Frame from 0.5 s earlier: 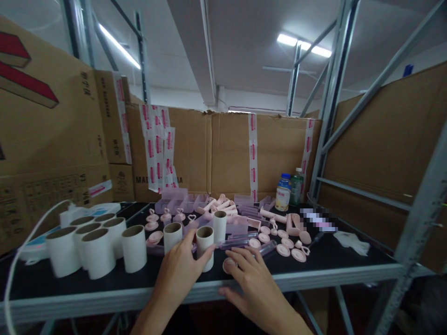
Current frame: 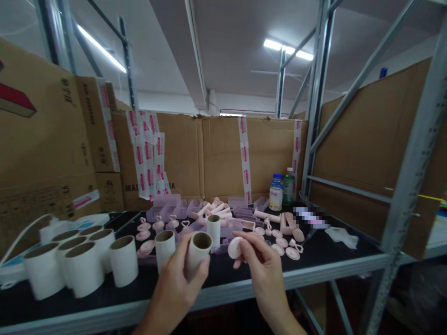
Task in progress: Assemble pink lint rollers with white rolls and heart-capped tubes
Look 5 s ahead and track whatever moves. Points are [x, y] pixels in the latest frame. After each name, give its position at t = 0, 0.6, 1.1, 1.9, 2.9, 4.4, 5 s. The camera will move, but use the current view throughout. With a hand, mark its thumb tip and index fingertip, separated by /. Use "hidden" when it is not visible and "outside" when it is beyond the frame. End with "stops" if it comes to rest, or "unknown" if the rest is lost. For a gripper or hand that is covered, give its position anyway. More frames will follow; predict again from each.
white paper roll: [198, 255] [223, 267] [221, 275] [219, 282] [189, 252] [210, 253] [203, 250]
round pink end cap: [235, 248] [231, 258] [232, 267] [233, 275] hidden hidden hidden
round pink end cap: [293, 253] [293, 253] [293, 253] [293, 253] [294, 254] [233, 262] [229, 262]
left hand: [207, 255]/[204, 240] [221, 276]/[228, 246] [224, 275]/[230, 252] [229, 290]/[224, 241] [184, 239]/[184, 231] [205, 242]/[195, 243] [199, 245]/[184, 240]
right hand: [242, 242]/[232, 239] [231, 248]/[223, 241] [229, 254]/[216, 253] [233, 265]/[217, 255] [303, 269]/[295, 258] [241, 260]/[236, 255] [220, 276]/[228, 259]

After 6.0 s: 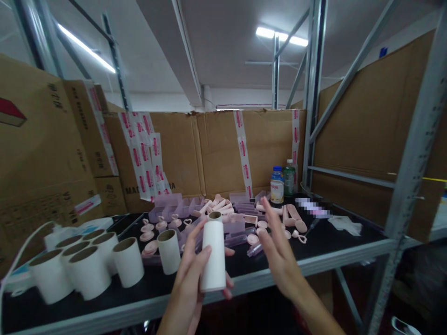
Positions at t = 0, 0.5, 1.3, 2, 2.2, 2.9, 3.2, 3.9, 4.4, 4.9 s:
white paper roll: [214, 255] [203, 253] [202, 251] [188, 254] [188, 255] [195, 261] [219, 262] [224, 274] [223, 274] [226, 278]
pink roller frame: [290, 215] [293, 216] [222, 232] [211, 242] [211, 240] [212, 257] [235, 285] [241, 299] [241, 300] [242, 306]
left hand: [216, 244]/[205, 223] [202, 240]/[198, 224] [204, 239]/[188, 232] [187, 243]/[170, 241] [189, 243]/[173, 241] [209, 244]/[186, 228] [237, 263]/[221, 234] [240, 282]/[227, 241] [239, 281]/[225, 244] [241, 283]/[232, 245]
right hand: [262, 236]/[266, 203] [302, 221]/[302, 222] [236, 266]/[225, 270] [219, 281]/[207, 282] [219, 279]/[210, 272] [211, 299]/[214, 244] [234, 261]/[233, 233] [245, 252]/[232, 254] [243, 251]/[233, 257] [244, 247]/[237, 262]

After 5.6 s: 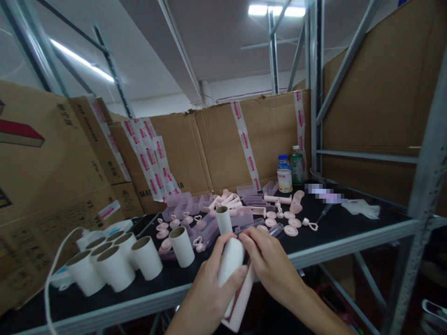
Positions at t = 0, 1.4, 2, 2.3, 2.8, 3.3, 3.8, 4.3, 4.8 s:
white paper roll: [230, 265] [203, 253] [202, 266] [205, 270] [207, 272] [208, 270] [233, 264] [219, 269] [205, 274]
pink roller frame: [242, 294] [216, 249] [218, 264] [223, 267] [225, 269] [226, 270] [247, 265] [230, 295] [218, 308]
clear purple handle tube: [275, 231] [266, 238] [269, 250] [265, 261] [263, 266] [260, 265] [278, 257] [207, 237] [208, 254]
pink heart-loop cap: [309, 224] [309, 224] [309, 224] [309, 224] [309, 224] [309, 224] [309, 224] [302, 216] [296, 209]
left hand: [242, 267]/[238, 238] [205, 238]/[208, 234] [214, 246]/[215, 243] [222, 251]/[214, 237] [227, 255]/[218, 241] [227, 252]/[222, 245] [237, 259]/[216, 222] [224, 251]/[228, 259] [219, 242]/[223, 252]
right hand: [244, 236]/[243, 252] [273, 237]/[260, 229] [262, 256]/[250, 239] [256, 269]/[247, 257] [253, 276]/[241, 265] [248, 278]/[237, 269] [265, 269]/[272, 258] [292, 217]/[290, 207] [299, 212]/[300, 211]

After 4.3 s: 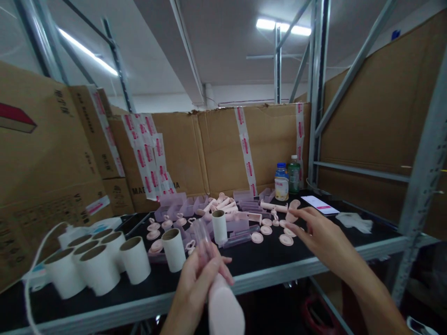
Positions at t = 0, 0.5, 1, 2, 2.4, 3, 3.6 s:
white paper roll: [215, 277] [200, 282] [185, 286] [186, 298] [181, 303] [182, 307] [179, 308]
pink roller frame: [225, 307] [213, 320] [197, 272] [198, 280] [193, 284] [196, 288] [192, 285]
clear purple handle tube: [204, 242] [204, 260] [241, 281] [243, 293] [242, 292] [244, 293] [241, 281]
pink heart-loop cap: [298, 226] [294, 219] [263, 262] [267, 278] [260, 281] [259, 286] [251, 272]
left hand: [221, 258]/[224, 267] [217, 249]/[220, 259] [245, 290]/[244, 291] [258, 289]/[247, 295] [259, 293]/[247, 293] [258, 303]/[248, 308] [244, 286]/[242, 289]
right hand: [291, 227]/[288, 216] [297, 222]/[298, 221] [257, 272]/[254, 266] [250, 287]/[255, 285] [252, 262]/[252, 287] [252, 270]/[251, 292] [246, 253]/[247, 274]

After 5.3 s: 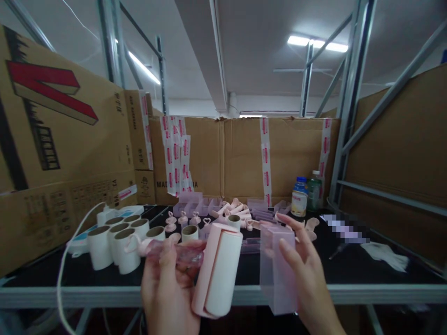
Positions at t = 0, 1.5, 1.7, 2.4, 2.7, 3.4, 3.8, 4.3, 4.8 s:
white paper roll: [223, 273] [333, 217] [320, 218] [311, 225] stops
pink roller frame: [207, 268] [340, 212] [323, 214] [314, 220] stops
clear purple handle tube: [176, 252] [350, 195] [323, 198] [316, 203] stops
pink heart-loop cap: [138, 245] [357, 179] [323, 184] [318, 191] stops
translucent purple roller cover: [278, 268] [334, 219] [322, 221] [312, 227] [314, 224] stops
white paper roll: [234, 222] [234, 222] [234, 222] [234, 222] [234, 222] [234, 222] [234, 229] [234, 222] [251, 259]
round pink end cap: hidden [301, 260] [301, 260] [301, 260] [300, 260] [300, 260] [300, 260] [274, 281] [272, 247]
left hand: [176, 236]/[178, 245] [219, 239]/[216, 231] [216, 240]/[214, 231] [217, 247]/[221, 247] [230, 266]/[234, 272] [197, 234]/[185, 222] [233, 228]/[222, 221] [238, 218]/[231, 214] [253, 264]/[254, 246]
right hand: [275, 242]/[275, 221] [341, 218]/[349, 210] [326, 218]/[328, 210] [316, 217]/[316, 214] [268, 230]/[265, 229] [284, 250]/[279, 246] [297, 262]/[297, 268] [278, 290]/[270, 286] [272, 240]/[259, 237]

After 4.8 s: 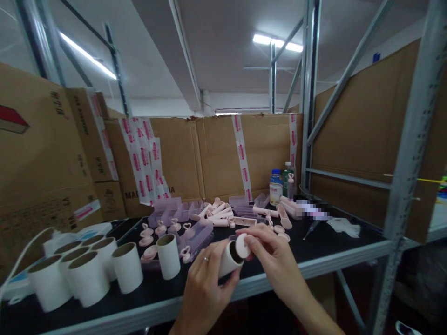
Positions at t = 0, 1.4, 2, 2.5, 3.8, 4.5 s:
white paper roll: [229, 260] [224, 278] [223, 277] [219, 279] [186, 269] [196, 254]
round pink end cap: [242, 246] [230, 266] [229, 271] [223, 272] hidden hidden
round pink end cap: [253, 245] [253, 245] [253, 245] [253, 245] [259, 239] [227, 257]
left hand: [232, 264]/[231, 246] [230, 283]/[231, 255] [228, 290]/[225, 251] [228, 287]/[226, 252] [180, 246]/[180, 234] [191, 249]/[173, 249]
right hand: [246, 237]/[235, 236] [231, 273]/[233, 286] [219, 282]/[219, 265] [226, 281]/[218, 254] [259, 239]/[259, 237] [222, 271]/[225, 247]

